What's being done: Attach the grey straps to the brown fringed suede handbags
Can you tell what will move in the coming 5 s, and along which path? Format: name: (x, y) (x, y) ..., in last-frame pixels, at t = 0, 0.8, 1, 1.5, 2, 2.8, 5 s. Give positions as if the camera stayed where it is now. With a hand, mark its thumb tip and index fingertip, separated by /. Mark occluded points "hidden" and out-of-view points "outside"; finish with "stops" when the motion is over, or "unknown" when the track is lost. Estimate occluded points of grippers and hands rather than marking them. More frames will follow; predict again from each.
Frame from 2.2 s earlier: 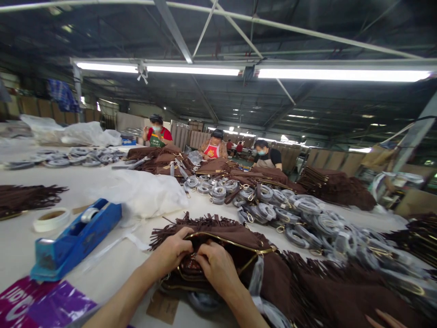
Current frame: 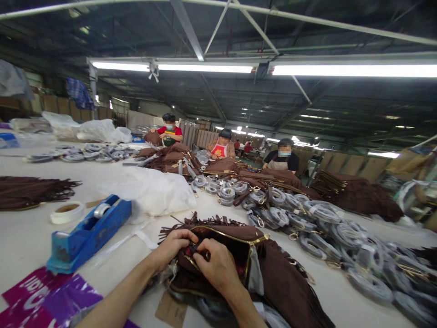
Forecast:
brown fringed suede handbag: (236, 255) (236, 256) (241, 256) (249, 261) (251, 261) (248, 254) (236, 267)
coiled grey strap: (269, 316) (269, 316) (269, 316) (269, 316) (269, 316) (269, 316) outside
left hand: (189, 246)/(196, 243) (188, 247)/(198, 245) (193, 251)/(209, 249) (205, 248)/(207, 258) (218, 271)/(215, 278) (214, 252)/(206, 262) (184, 257)/(196, 247)
right hand: (199, 254)/(198, 256) (203, 254)/(199, 257) (208, 246)/(208, 251) (216, 243)/(211, 248) (219, 233)/(214, 221) (212, 240)/(209, 241) outside

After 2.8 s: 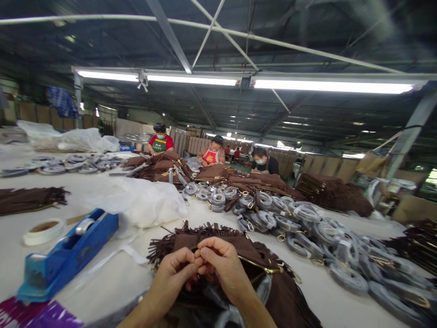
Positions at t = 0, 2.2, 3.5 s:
brown fringed suede handbag: (236, 260) (224, 272) (224, 268)
coiled grey strap: (231, 317) outside hidden
left hand: (203, 261)/(195, 273) (174, 270)/(186, 258) (227, 305)/(227, 300)
right hand: (200, 249)/(198, 250) outside (268, 295)/(262, 296)

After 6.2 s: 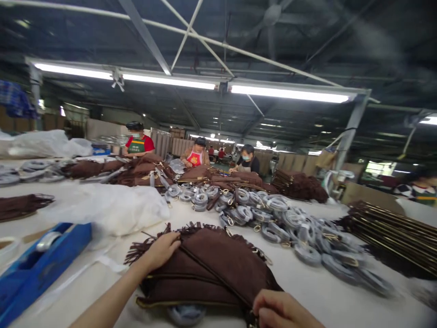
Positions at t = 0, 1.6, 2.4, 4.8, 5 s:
brown fringed suede handbag: (208, 264) (199, 257) (201, 259) (207, 259) (206, 262)
left hand: (177, 243)/(181, 238) (162, 254)/(168, 258) (219, 299)/(215, 307) unknown
right hand: (259, 314)/(255, 320) (254, 308)/(246, 301) (257, 309)/(244, 305) (143, 251)/(153, 250) (150, 252)/(154, 254)

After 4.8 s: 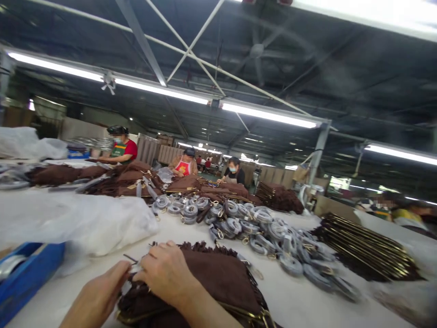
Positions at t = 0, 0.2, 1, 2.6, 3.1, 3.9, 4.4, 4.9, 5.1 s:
brown fringed suede handbag: (201, 278) (199, 282) (187, 284) (220, 296) stops
coiled grey strap: hidden hidden hidden (238, 218) (223, 256) outside outside outside outside
right hand: (136, 272)/(146, 271) (144, 273)/(148, 275) (204, 245)/(199, 254) (244, 218)/(240, 224) (246, 262)/(226, 263) outside outside outside outside

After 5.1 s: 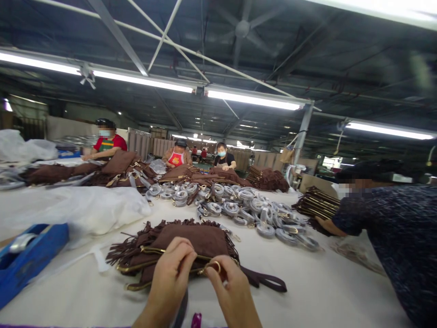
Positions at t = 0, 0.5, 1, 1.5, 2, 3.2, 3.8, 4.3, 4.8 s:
coiled grey strap: (180, 312) (192, 304) (213, 249) stops
left hand: (195, 253)/(195, 268) (176, 245)/(183, 233) (172, 238)/(172, 246) (174, 234)/(176, 239) (175, 227)/(175, 234) (214, 245)/(222, 242) unknown
right hand: (208, 266)/(209, 272) (220, 242)/(216, 242) (198, 268)/(194, 274) (196, 267)/(191, 270) (190, 263)/(184, 264) (226, 243)/(226, 248) (224, 241)/(221, 245) stops

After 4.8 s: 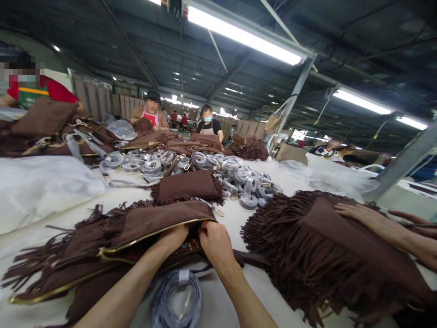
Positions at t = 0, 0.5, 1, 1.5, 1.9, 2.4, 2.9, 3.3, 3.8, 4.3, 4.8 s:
right hand: (205, 230)/(198, 231) (210, 221)/(202, 214) (227, 209)/(218, 200) (244, 204)/(232, 200) (221, 211)/(213, 214) (223, 212)/(216, 214) (213, 216)/(209, 225) (212, 218)/(206, 225) stops

